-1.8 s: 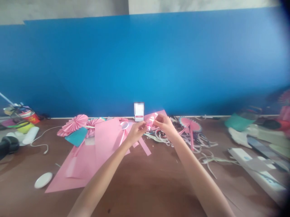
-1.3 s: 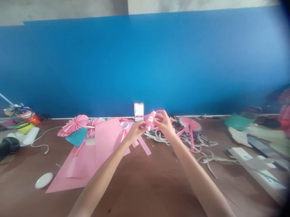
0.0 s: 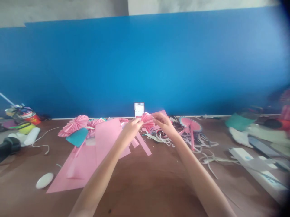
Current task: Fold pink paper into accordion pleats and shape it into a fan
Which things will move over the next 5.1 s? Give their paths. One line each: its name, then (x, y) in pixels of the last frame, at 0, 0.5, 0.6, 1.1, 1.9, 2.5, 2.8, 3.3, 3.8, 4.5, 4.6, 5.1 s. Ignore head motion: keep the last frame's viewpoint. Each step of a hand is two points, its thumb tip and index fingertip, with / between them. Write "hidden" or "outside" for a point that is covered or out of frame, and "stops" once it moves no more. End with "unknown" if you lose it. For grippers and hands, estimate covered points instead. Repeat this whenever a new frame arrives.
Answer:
left hand: (136, 127)/(141, 128) (136, 127)/(141, 129) (136, 127)/(141, 129) (146, 130)/(147, 125) (142, 120)/(138, 119) (144, 120)/(139, 116) (145, 121)/(141, 117) (143, 121)/(139, 117) (145, 124)/(143, 118) (148, 125)/(145, 118) (148, 125)/(146, 119) (148, 125)/(148, 121)
right hand: (153, 120)/(152, 117) (153, 122)/(151, 122) (153, 123)/(151, 122) (156, 119)/(155, 121) (156, 118)/(155, 120) (154, 122)/(154, 120) (154, 120)/(154, 120) (156, 119)/(155, 120) (152, 123)/(150, 123) (151, 124)/(150, 125) stops

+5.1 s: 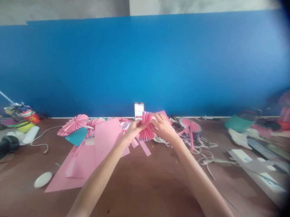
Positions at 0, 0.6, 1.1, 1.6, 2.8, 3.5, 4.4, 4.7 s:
pink pleated paper fan: (147, 127) (148, 128) (147, 126) (147, 128) hidden (155, 143) (150, 138) (151, 138)
right hand: (152, 124)/(151, 126) (151, 125)/(149, 126) (152, 123)/(150, 124) (174, 120)/(171, 119) unknown

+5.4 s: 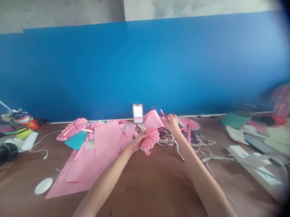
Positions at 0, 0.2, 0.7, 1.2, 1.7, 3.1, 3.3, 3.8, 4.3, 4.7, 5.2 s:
pink pleated paper fan: (150, 139) (150, 138) (146, 128) (150, 129) (146, 130) (140, 133) (132, 131) (139, 134) (141, 140) (139, 124) (145, 126)
red pen-shaped craft tool: (165, 116) (173, 107) (164, 108) (159, 113) (155, 112) (168, 124) (168, 124) (168, 124) (168, 124) hidden hidden
left hand: (149, 136)/(153, 131) (149, 136)/(152, 131) (144, 127)/(148, 125) (148, 128)/(151, 128) (144, 127)/(149, 128) (140, 129)/(143, 131) (134, 125)/(137, 129) (139, 130)/(142, 130) (143, 137)/(146, 134) (139, 121)/(140, 121) unknown
right hand: (166, 118)/(165, 118) (172, 110)/(170, 110) (163, 112)/(164, 115) (156, 118)/(157, 121) (156, 119)/(156, 123) (179, 107)/(179, 111) (189, 105)/(189, 109) (199, 101)/(197, 107) (176, 110)/(176, 113) (164, 115)/(167, 120) (153, 122)/(154, 124)

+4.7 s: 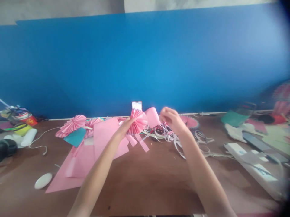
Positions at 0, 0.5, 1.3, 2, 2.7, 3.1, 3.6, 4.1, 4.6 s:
pink pleated paper fan: (137, 121) (143, 123) (147, 123) (146, 128) (132, 120) (123, 117) (135, 122) (131, 120) (134, 124)
right hand: (163, 112)/(166, 117) (152, 119)/(152, 121) (158, 111)/(152, 115) (152, 114)/(146, 117) (143, 125)/(141, 129) (150, 124)/(151, 129) (158, 116)/(158, 118) (162, 116)/(163, 118) (145, 121)/(142, 121)

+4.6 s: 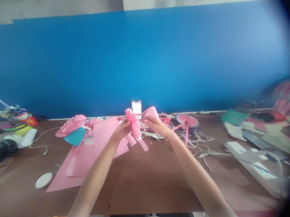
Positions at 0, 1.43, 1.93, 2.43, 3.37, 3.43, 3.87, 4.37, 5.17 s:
pink pleated paper fan: (133, 124) (145, 129) stops
left hand: (130, 122)/(133, 121) (142, 123)/(145, 122) (148, 123)/(149, 128) (148, 124)/(149, 129) (148, 124)/(148, 129) (148, 124)/(148, 130) (148, 124)/(148, 129) (147, 124)/(146, 128) (147, 122)/(149, 127)
right hand: (145, 121)/(142, 121) (159, 113)/(159, 116) (154, 117)/(156, 120) (153, 117)/(154, 122) (151, 119)/(153, 123) (151, 119)/(153, 122) (151, 119)/(152, 123) (150, 120)/(153, 124) (150, 121)/(152, 126)

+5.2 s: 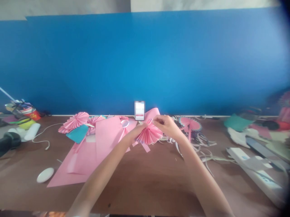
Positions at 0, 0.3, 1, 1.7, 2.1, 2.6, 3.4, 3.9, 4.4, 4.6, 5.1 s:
pink pleated paper fan: (150, 131) (149, 130) (146, 127) (150, 123) stops
left hand: (150, 123)/(151, 128) (150, 123)/(151, 127) (146, 121)/(146, 123) (150, 124)/(150, 118) stops

